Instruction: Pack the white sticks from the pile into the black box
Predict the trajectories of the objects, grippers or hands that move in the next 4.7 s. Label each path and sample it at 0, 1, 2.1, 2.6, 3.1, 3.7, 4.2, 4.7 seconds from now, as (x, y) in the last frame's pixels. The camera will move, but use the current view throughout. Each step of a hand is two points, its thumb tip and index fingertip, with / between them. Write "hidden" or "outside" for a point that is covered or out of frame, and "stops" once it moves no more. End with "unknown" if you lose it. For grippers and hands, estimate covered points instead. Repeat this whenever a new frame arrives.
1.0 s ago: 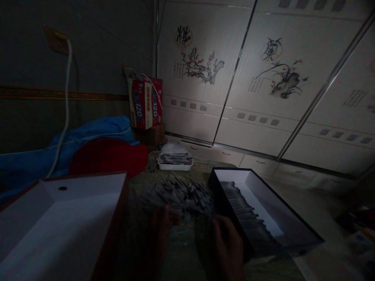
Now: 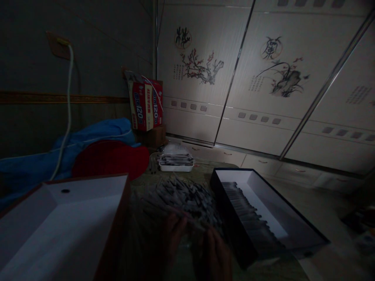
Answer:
translucent white stick: (187, 219) (174, 213) (176, 211) (184, 215) (187, 219) (190, 222) (188, 220) (188, 219)
left hand: (187, 217)/(183, 215) (173, 212)/(172, 208) (174, 212)/(171, 210) (182, 213)/(178, 214) (185, 215)/(183, 216) (189, 219)/(188, 219) (185, 215)/(185, 217) (187, 216)/(184, 218)
right hand: (202, 239)/(201, 231) (197, 219)/(191, 217) (198, 223)/(192, 220) (205, 227)/(202, 224) (201, 230)/(200, 226) (201, 234)/(200, 235) (199, 241)/(200, 230) (202, 237)/(203, 225)

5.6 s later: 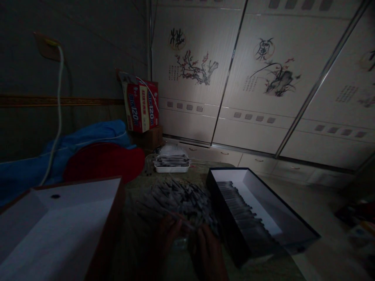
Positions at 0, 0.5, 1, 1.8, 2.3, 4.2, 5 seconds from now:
translucent white stick: (183, 222) (184, 222) (185, 223) (198, 214) (199, 211) (184, 235) (256, 196)
left hand: (183, 219)/(183, 220) (181, 219)/(181, 219) (183, 219)/(182, 221) (184, 208)/(189, 206) (184, 197)/(186, 194) (176, 210)/(179, 221) (166, 209)/(172, 214)
right hand: (195, 238)/(194, 233) (194, 247)/(196, 234) (194, 245)/(194, 235) (215, 227)/(210, 221) (209, 234)/(204, 226) unknown

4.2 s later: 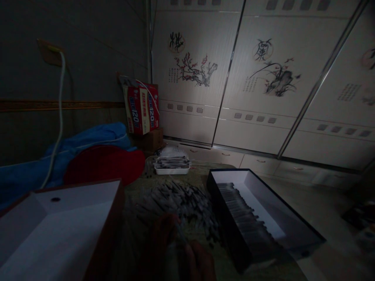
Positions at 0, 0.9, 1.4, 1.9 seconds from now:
translucent white stick: (183, 238) (257, 198) (240, 195) hidden
left hand: (175, 213)/(178, 224) (166, 211)/(172, 216) (169, 215)/(173, 218) unknown

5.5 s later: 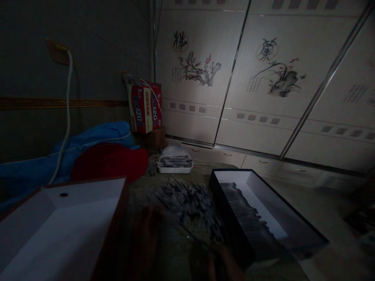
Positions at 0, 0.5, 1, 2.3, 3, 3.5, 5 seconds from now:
translucent white stick with dark core: hidden (189, 232) (191, 229) (170, 218) (175, 218) (183, 221) (184, 219)
left hand: (158, 216)/(156, 211) (177, 214)/(173, 210) (174, 216)/(173, 212) (166, 218)/(163, 212) (170, 212)/(167, 214) (176, 212)/(173, 215) (177, 211)/(176, 215)

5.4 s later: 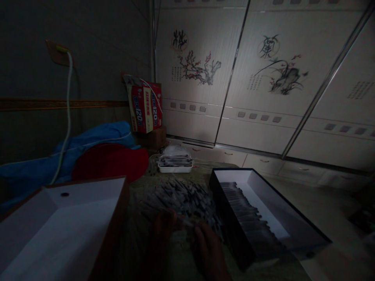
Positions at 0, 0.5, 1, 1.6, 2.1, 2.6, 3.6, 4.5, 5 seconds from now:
translucent white stick with dark core: (184, 221) (184, 220) (185, 222) (184, 220) (186, 222) (186, 220) (185, 224) (195, 224) (225, 202)
left hand: (177, 211)/(175, 215) (176, 211)/(174, 215) (177, 212)/(174, 215) (177, 212)/(174, 215) (179, 215)/(177, 216) (179, 213)/(175, 214) (178, 212)/(176, 215) (190, 216)/(189, 213) (201, 230)/(207, 221)
right hand: (197, 230)/(191, 235) (197, 229)/(191, 229) (195, 232)/(189, 232) (196, 228)/(192, 227) (201, 226)/(196, 243) (197, 227)/(193, 231) (198, 230)/(194, 248) (198, 229)/(192, 229) (217, 223)/(216, 217)

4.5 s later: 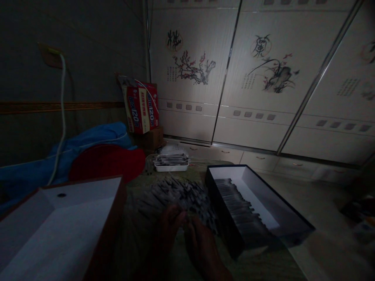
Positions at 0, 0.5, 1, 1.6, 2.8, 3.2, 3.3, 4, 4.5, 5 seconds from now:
translucent white stick with dark core: (189, 219) (218, 197) (183, 212) (177, 218) (157, 171) hidden hidden hidden hidden hidden
left hand: (184, 211)/(183, 209) (196, 225)/(202, 216) (166, 206)/(167, 204) (164, 207)/(165, 203) (155, 214)/(159, 207) unknown
right hand: (192, 223)/(187, 224) (210, 217)/(210, 212) (193, 222)/(188, 228) (187, 227)/(184, 230) (157, 178)/(159, 177) unknown

